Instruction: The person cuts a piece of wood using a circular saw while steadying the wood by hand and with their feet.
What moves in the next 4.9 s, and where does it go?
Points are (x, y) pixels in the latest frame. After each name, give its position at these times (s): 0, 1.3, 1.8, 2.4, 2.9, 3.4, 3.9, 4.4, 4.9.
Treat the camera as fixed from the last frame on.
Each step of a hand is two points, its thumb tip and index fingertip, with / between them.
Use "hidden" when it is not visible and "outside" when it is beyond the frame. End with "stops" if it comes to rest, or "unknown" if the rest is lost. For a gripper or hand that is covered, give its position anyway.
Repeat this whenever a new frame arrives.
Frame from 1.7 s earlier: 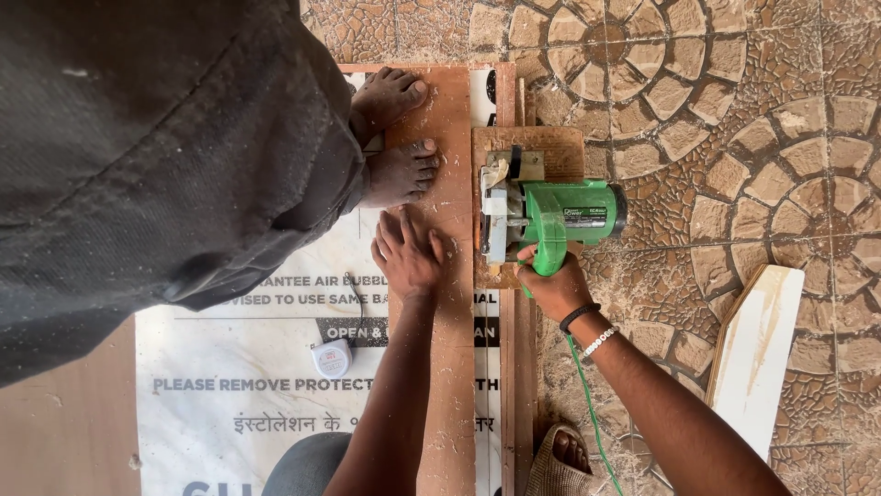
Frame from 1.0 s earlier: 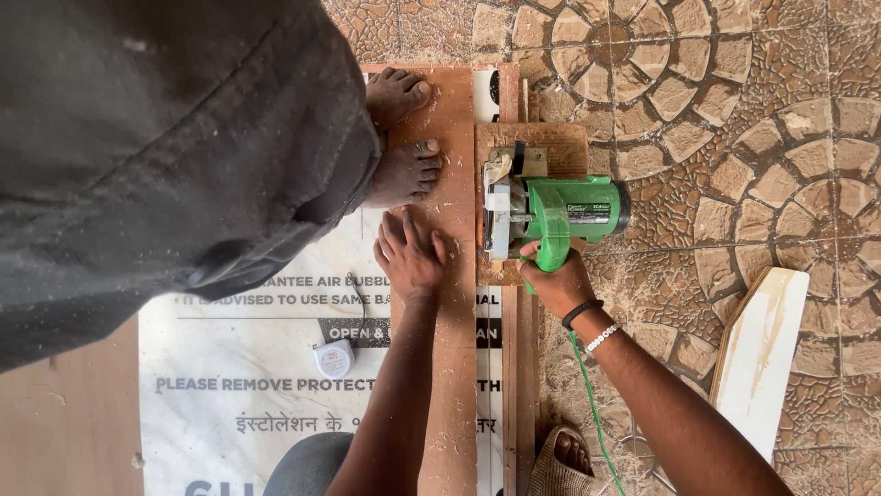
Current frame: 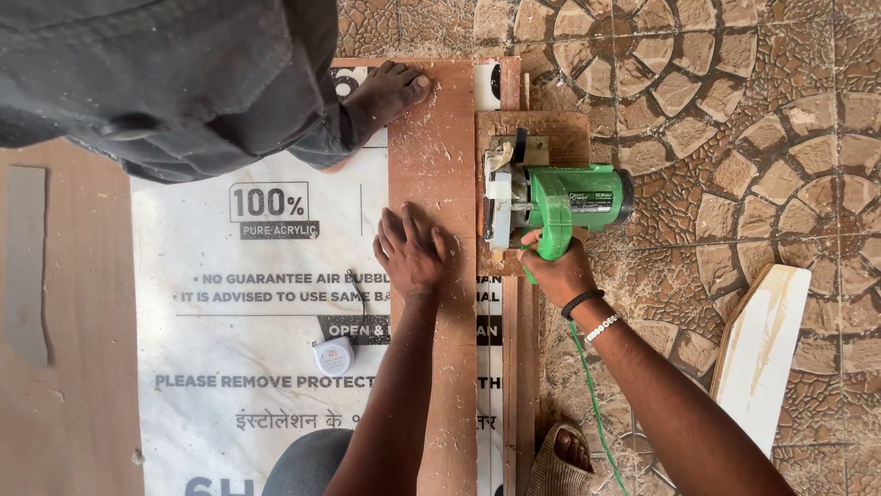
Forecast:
green circular saw with wooden base: (551, 197) (553, 183) (551, 174) (556, 173) (558, 171) (559, 168) (559, 159) (559, 157) (558, 151)
right hand: (523, 253)/(526, 244) (527, 242)/(527, 232) (525, 235)/(525, 224) (531, 236)/(529, 227) (532, 235)/(532, 227) (534, 231)/(533, 223) (532, 223)/(532, 215) (533, 220)/(532, 213) (533, 215)/(532, 206)

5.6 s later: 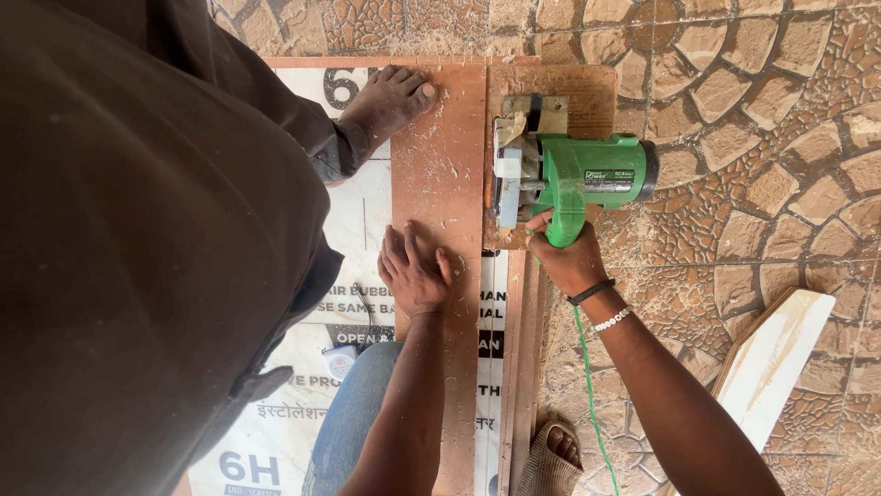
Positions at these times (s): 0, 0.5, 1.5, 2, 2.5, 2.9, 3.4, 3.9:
green circular saw with wooden base: (566, 169) (567, 164) (570, 152) (571, 148) (572, 142) (571, 137) (573, 130) (575, 125)
right hand: (531, 237)/(531, 228) (532, 234)/(533, 224) (537, 222)/(537, 212) (537, 217)/(538, 206) (537, 211)/(537, 200) (536, 205)/(537, 195) (538, 199)/(538, 188) (540, 196)/(540, 183)

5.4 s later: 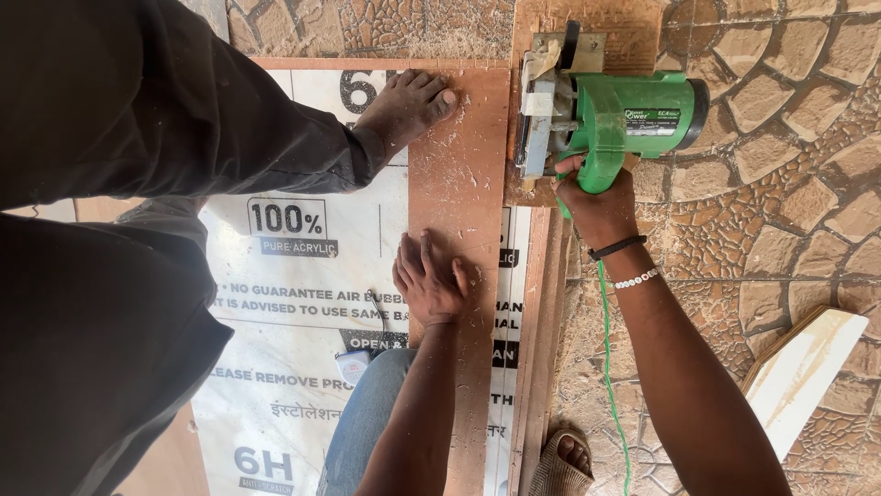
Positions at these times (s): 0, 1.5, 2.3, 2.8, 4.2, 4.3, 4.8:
green circular saw with wooden base: (602, 112) (610, 92) (592, 88) (595, 91) (593, 97) (595, 97) (607, 101)
right hand: (561, 182)/(560, 170) (571, 166)/(577, 146) (589, 160)/(593, 146) stops

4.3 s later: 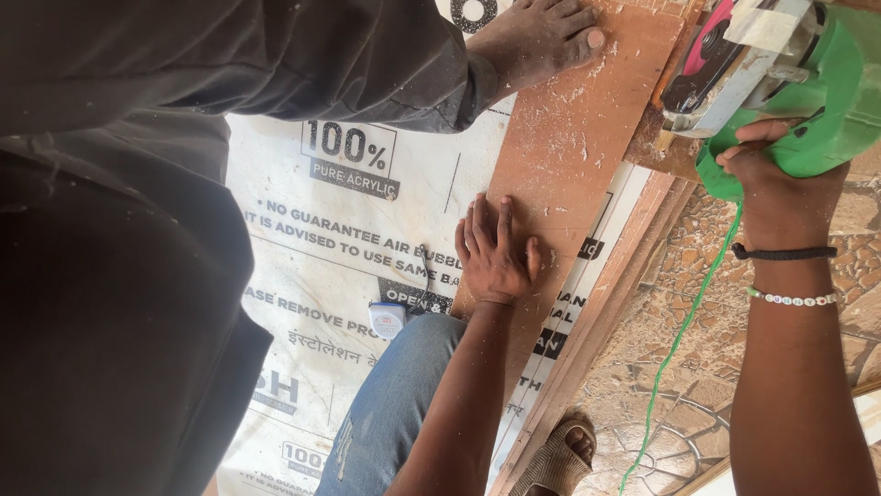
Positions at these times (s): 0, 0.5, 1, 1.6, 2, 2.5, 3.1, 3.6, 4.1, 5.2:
green circular saw with wooden base: (778, 85) (789, 95) (798, 97) (799, 97) (801, 96) (802, 94) (808, 89) (838, 134) (827, 302) (780, 317)
left hand: (530, 239)/(502, 195) (528, 244)/(501, 202) (529, 245)/(502, 203) (527, 247)/(502, 205) (527, 247)/(502, 205) (528, 247)/(502, 204) (528, 245)/(502, 202) (533, 248)/(505, 207) (526, 248)/(497, 204) (518, 249)/(485, 205)
right hand: (734, 156)/(752, 142) (729, 160)/(741, 143) (731, 160)/(751, 135) (728, 160)/(754, 126) (729, 158)/(755, 124) (733, 145)/(768, 121) (740, 144)/(785, 112) outside (791, 372)/(791, 358) (573, 263)/(582, 239)

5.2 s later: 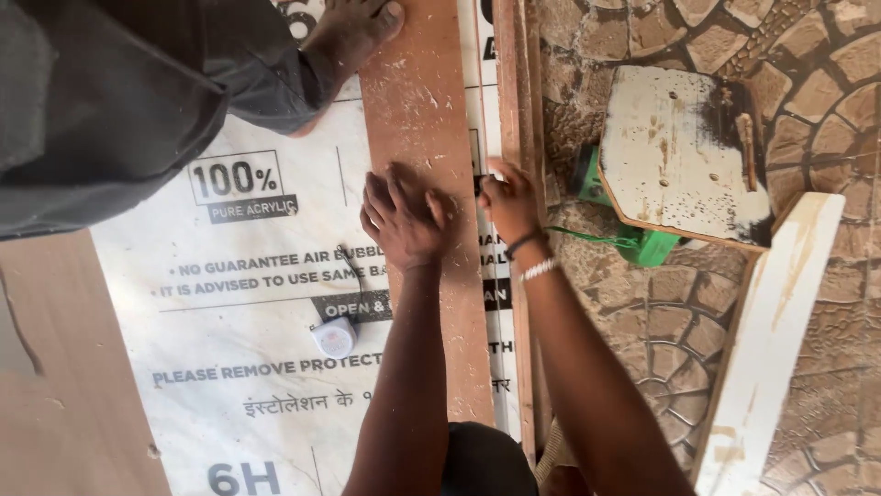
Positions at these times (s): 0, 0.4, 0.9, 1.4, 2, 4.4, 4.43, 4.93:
left hand: (429, 191)/(384, 165) (428, 181)/(381, 159) (428, 174)/(383, 149) (428, 172)/(383, 149) (431, 182)/(385, 155) (508, 238)/(515, 203) (509, 238)/(515, 202) (499, 251)/(506, 205)
right hand: (483, 186)/(484, 166) (469, 223)/(475, 204) (462, 96)/(466, 59) (476, 223)/(479, 194) (498, 382)/(515, 366) (516, 392)/(530, 393) stops

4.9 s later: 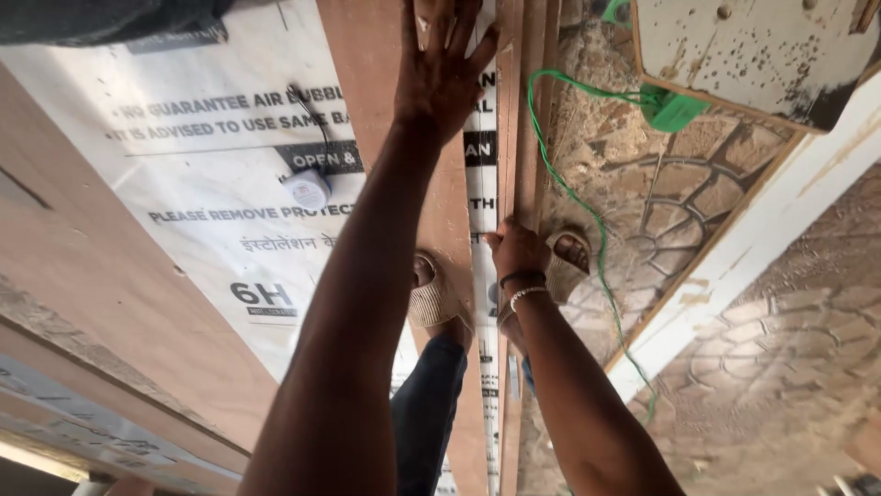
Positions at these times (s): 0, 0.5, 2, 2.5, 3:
left hand: (482, 83)/(495, 15) (495, 64)/(505, 4) (510, 213)/(491, 166) (481, 118)/(512, 86) (469, 162)/(491, 112)
right hand: (486, 233)/(501, 235) (494, 217)/(513, 206) (495, 216)/(516, 214) (495, 214)/(514, 214) (497, 215)/(510, 221)

